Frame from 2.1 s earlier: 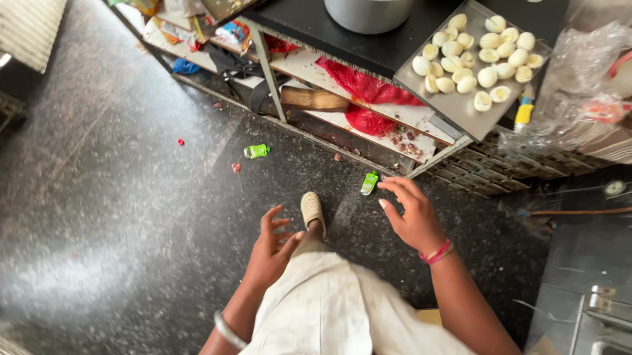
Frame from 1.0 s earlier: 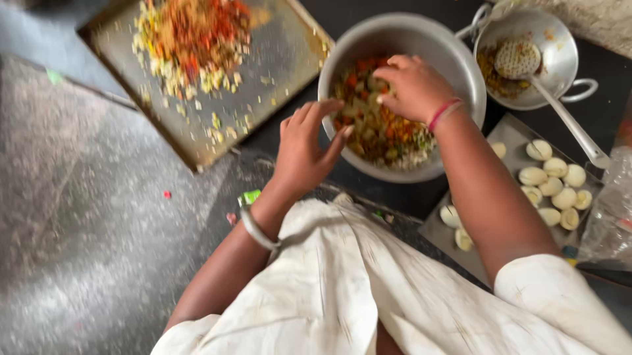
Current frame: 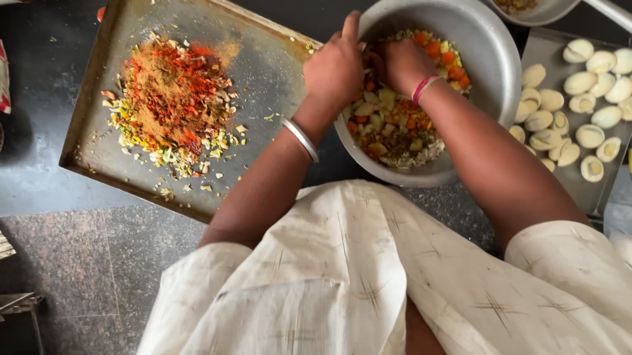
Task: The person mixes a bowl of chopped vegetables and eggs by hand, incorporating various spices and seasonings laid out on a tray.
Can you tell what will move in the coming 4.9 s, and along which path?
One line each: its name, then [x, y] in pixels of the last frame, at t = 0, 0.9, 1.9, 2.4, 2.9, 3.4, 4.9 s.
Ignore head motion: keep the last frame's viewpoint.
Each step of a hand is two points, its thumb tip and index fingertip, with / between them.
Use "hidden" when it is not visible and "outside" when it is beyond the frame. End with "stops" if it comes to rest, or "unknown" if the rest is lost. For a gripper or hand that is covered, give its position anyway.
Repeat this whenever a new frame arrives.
large aluminium pot: [428, 91] [421, 91] [416, 95] [418, 96] [415, 96] stops
chopped potato and carrot mixture: [405, 104] [397, 102] stops
left hand: [363, 43]/[353, 11] [356, 41]/[343, 22] [356, 44]/[343, 23] [357, 44]/[343, 29] [356, 45]/[343, 29] [355, 42]/[343, 28] [347, 47]/[333, 36]
right hand: [370, 56]/[372, 60] [374, 64]/[383, 61] [396, 65]/[390, 51] [393, 43]/[382, 55] [400, 54]/[390, 48] [385, 47]/[369, 59] [373, 125]/[340, 85]

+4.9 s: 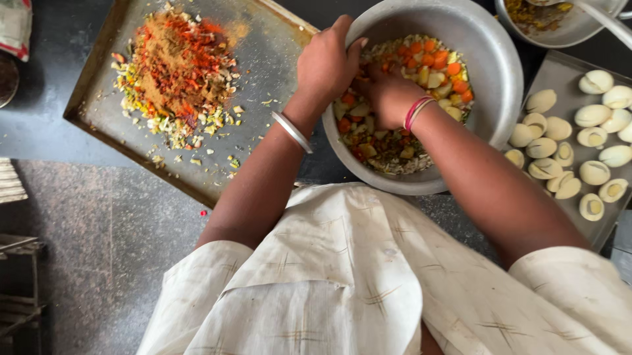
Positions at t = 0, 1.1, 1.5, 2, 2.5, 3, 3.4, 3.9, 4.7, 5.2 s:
right hand: [380, 124]/[350, 80] [398, 45]/[407, 58] [390, 42]/[400, 57] [378, 86]/[377, 47] [384, 52]/[392, 77] [386, 81]/[369, 71] [390, 72]/[380, 72] [395, 72]/[386, 76] [387, 80]/[380, 54] [381, 78]/[385, 70]

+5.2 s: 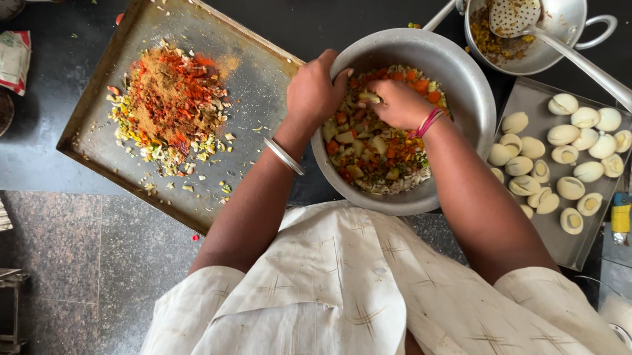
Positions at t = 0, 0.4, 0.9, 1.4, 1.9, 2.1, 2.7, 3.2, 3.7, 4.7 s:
left hand: [350, 71]/[337, 61] [349, 73]/[335, 65] [345, 76]/[331, 70] [344, 77]/[330, 74] [344, 77]/[331, 71] [344, 76]/[331, 70] stops
right hand: [364, 104]/[367, 96] [372, 103]/[367, 93] [373, 107]/[364, 93] [371, 105]/[364, 92] [375, 103]/[369, 107] [373, 101]/[367, 100] [362, 113]/[352, 110] [367, 108]/[359, 110] [372, 96]/[355, 95] [371, 100]/[364, 102]

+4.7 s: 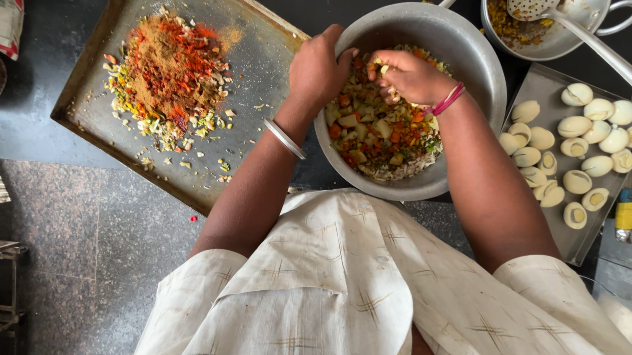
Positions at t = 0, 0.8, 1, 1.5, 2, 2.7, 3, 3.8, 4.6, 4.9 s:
right hand: [381, 78]/[374, 80] [384, 67]/[368, 66] [384, 73]/[370, 67] [379, 80]/[364, 80] [377, 72]/[372, 74] [386, 62]/[383, 73] [387, 58]/[375, 65] [384, 66]/[380, 80] [395, 56]/[395, 71] [391, 56]/[378, 72]

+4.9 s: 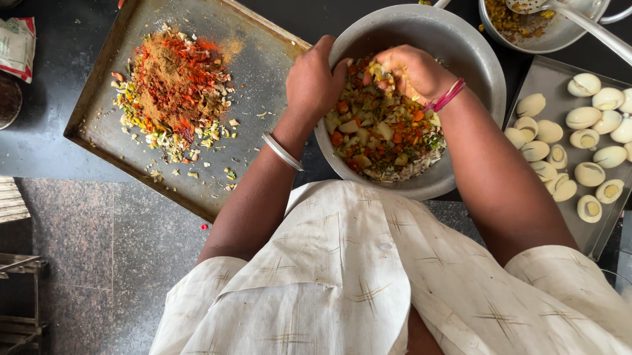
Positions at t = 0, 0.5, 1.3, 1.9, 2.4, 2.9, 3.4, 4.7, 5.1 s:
large aluminium pot: [410, 103] [411, 102] [412, 102] [414, 104] [412, 102] [411, 103] [414, 103] [416, 89] [426, 97]
chopped potato and carrot mixture: [385, 117] [386, 115] [387, 113] [390, 114] [394, 110] [391, 113] [389, 114] [400, 108] [402, 109]
left hand: [348, 61]/[334, 47] [346, 59]/[330, 47] [349, 59]/[334, 47] [351, 61]/[336, 43] [350, 59]/[332, 46] [349, 59]/[334, 41] [350, 58]/[336, 41] [349, 52]/[340, 32] [359, 55]/[348, 36]
right hand: [385, 58]/[373, 74] [388, 63]/[389, 74] [385, 69]/[370, 78] [392, 85]/[386, 91] [370, 144]/[345, 137] [379, 111]/[367, 101] [404, 62]/[400, 53] [380, 126]/[365, 115] [370, 96]/[375, 88]

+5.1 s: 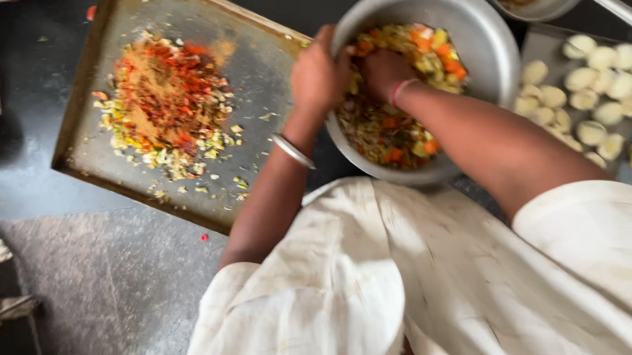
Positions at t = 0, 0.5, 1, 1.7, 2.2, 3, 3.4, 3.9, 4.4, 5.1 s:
large aluminium pot: [423, 87] [425, 91] [449, 115] [436, 92] [425, 96] [422, 76] stops
chopped potato and carrot mixture: [398, 97] [403, 94] [423, 118] [411, 97] [398, 109] [400, 96] [397, 87] stops
left hand: [348, 53]/[334, 35] [349, 52]/[327, 41] [379, 45]/[364, 39] [351, 44]/[343, 46] [343, 45]/[332, 46] [339, 37]/[332, 32] [340, 31]/[331, 30] [338, 33]/[328, 28] [342, 29]/[330, 25] [344, 30]/[330, 25]
right hand: [363, 88]/[367, 79] [429, 29]/[418, 26] [409, 176]/[397, 156] [382, 97]/[385, 88] [353, 77]/[352, 72] [366, 82]/[367, 76] [380, 68]/[392, 71] [401, 56]/[405, 52] [397, 72]/[386, 47] [403, 46]/[391, 52]

